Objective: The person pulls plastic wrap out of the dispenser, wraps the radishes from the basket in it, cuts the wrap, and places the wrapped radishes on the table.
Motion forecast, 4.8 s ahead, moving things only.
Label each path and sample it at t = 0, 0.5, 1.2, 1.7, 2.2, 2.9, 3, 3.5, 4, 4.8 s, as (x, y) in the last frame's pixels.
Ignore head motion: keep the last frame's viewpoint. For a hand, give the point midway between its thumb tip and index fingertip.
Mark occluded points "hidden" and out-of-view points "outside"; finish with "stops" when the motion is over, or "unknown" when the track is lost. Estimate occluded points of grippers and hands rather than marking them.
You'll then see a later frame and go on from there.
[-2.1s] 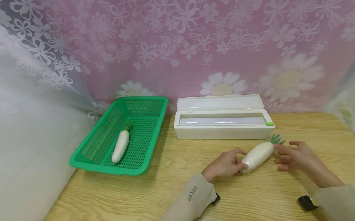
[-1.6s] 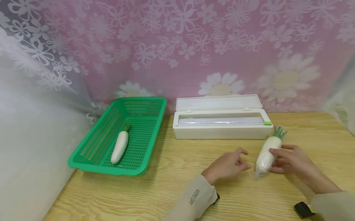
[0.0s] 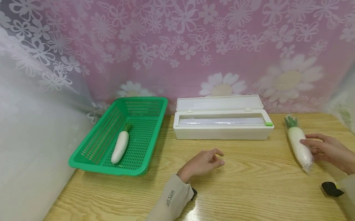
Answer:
left hand: (228, 159) (225, 159) (209, 137) (199, 127) (192, 121) (194, 119) (193, 119) (196, 118) (196, 119) (192, 115)

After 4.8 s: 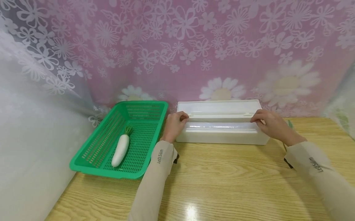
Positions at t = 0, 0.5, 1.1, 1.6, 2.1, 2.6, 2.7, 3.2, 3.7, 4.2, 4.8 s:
sheet of clear plastic wrap: (220, 123) (220, 121) (221, 122) (222, 120) (222, 118) (223, 115) (223, 114) (222, 111) (224, 106) (225, 102) (226, 102)
left hand: (192, 118) (191, 118) (190, 116) (190, 113) (190, 109) (188, 105) (188, 103) (186, 97) (185, 88) (185, 79) (184, 79)
right hand: (256, 123) (258, 118) (260, 119) (262, 115) (264, 108) (266, 102) (266, 101) (269, 92) (272, 83) (278, 73) (284, 73)

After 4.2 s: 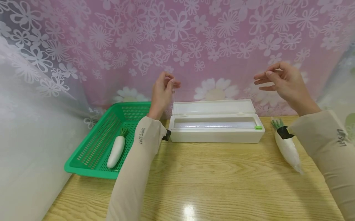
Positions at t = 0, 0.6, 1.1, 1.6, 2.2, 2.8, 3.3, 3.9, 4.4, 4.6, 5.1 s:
sheet of clear plastic wrap: (217, 102) (218, 102) (220, 108) (220, 105) (221, 118) (223, 152) (220, 162) (220, 162) (220, 163) (219, 163) (218, 160)
left hand: (178, 80) (178, 80) (179, 93) (177, 87) (175, 109) (179, 181) (186, 195) (187, 197) (186, 196) (185, 196) (186, 188)
right hand: (267, 73) (272, 74) (277, 89) (282, 82) (292, 106) (288, 176) (269, 197) (264, 200) (269, 206) (266, 204) (263, 181)

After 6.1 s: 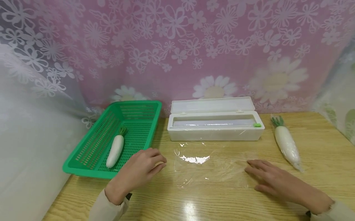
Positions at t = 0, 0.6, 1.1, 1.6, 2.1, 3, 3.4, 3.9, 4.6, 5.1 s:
white radish with green top: (116, 150) (116, 150) (116, 150) (116, 150) (116, 150) (117, 149) (117, 146) (121, 140) (129, 134) (138, 135)
left hand: (169, 164) (149, 141) (136, 133) (129, 134) (126, 135) (124, 142) (126, 139) (130, 132) (138, 126) (146, 127)

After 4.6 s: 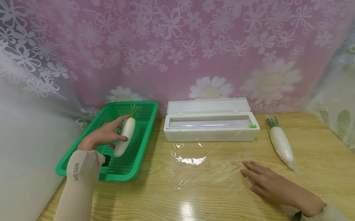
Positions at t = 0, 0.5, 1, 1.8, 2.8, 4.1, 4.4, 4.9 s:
white radish with green top: (125, 136) (134, 136) (138, 133) (155, 129) (184, 134) (205, 154) (208, 160) (212, 167)
left hand: (134, 127) (142, 128) (146, 124) (162, 121) (191, 128) (214, 152) (217, 158) (219, 166)

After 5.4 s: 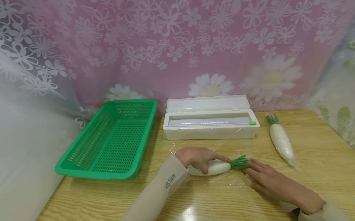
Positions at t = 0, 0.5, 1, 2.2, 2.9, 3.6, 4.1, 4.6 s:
left hand: (221, 166) (218, 162) (219, 162) (216, 162) (193, 169) (178, 187) (177, 185) (176, 180)
right hand: (250, 178) (249, 179) (253, 179) (254, 176) (262, 179) (264, 188) (258, 185) (262, 184)

